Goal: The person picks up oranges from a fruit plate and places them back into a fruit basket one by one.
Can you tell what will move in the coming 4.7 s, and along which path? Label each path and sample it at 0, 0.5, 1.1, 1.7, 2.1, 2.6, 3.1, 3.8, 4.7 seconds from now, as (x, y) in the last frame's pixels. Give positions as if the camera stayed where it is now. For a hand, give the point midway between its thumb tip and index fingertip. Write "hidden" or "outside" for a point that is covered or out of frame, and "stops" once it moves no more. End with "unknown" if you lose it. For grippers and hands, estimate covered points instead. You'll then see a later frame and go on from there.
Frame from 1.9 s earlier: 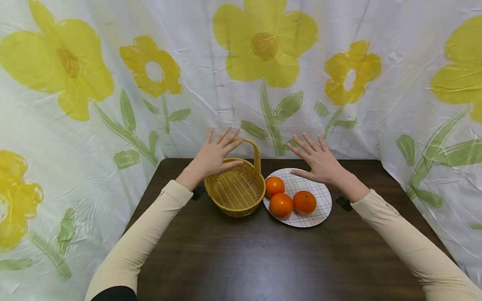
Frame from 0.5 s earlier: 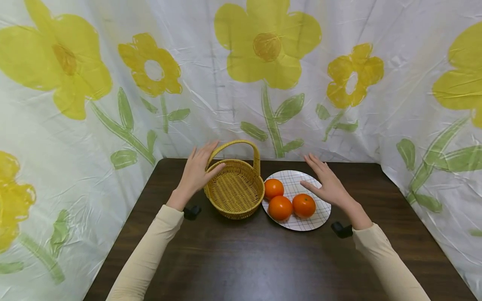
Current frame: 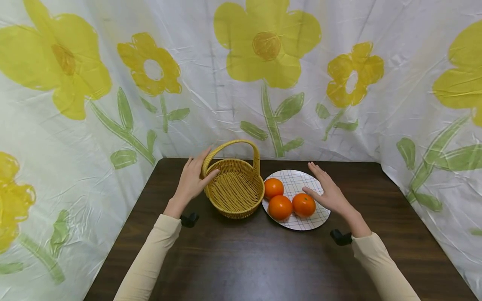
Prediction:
orange: (304, 205) (304, 205) (304, 205) (304, 205) (304, 205) (304, 205) (305, 204) (303, 197) (295, 189)
left hand: (211, 160) (207, 170) (206, 180) (207, 184) (207, 189) stops
right hand: (303, 177) (304, 183) (305, 192) (303, 199) (302, 202) (301, 203) (301, 203) (300, 196) (292, 188)

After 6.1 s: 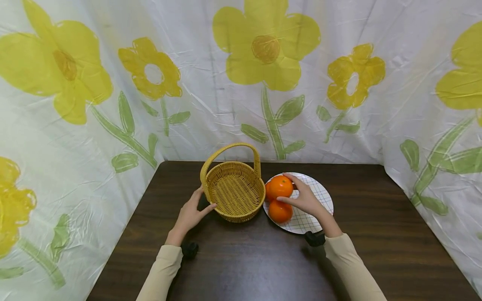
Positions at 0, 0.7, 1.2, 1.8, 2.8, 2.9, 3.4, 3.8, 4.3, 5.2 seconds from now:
orange: (281, 187) (271, 187) (266, 186) (261, 186) (252, 185) (252, 184) (247, 183) (246, 182) (243, 183) (240, 183)
right hand: (277, 186) (266, 186) (261, 185) (257, 185) (247, 183) (246, 182) (243, 180) (241, 180) (238, 181) (235, 181)

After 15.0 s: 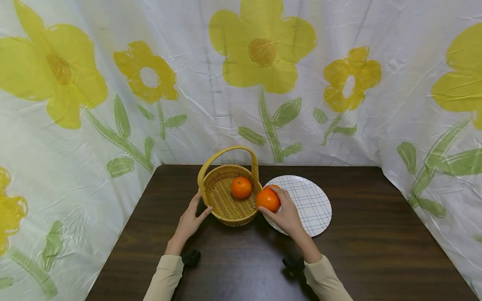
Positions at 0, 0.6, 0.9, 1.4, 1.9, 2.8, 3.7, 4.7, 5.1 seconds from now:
orange: (268, 200) (261, 199) (258, 199) (253, 199) (248, 200) (241, 199) (233, 201) (229, 203) (226, 203)
right hand: (260, 198) (254, 196) (251, 196) (246, 197) (240, 198) (232, 197) (224, 199) (220, 200) (218, 201)

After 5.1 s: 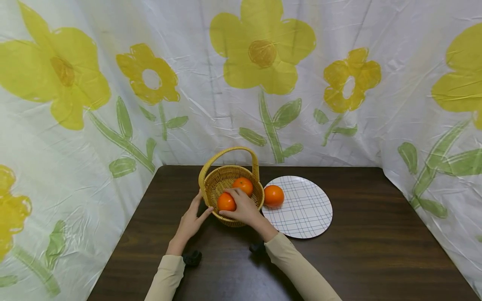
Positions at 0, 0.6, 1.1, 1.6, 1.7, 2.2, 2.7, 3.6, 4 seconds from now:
right hand: (218, 201) (216, 202) (216, 202) (216, 202) (216, 202) (217, 202) (217, 203) (230, 199) (236, 196)

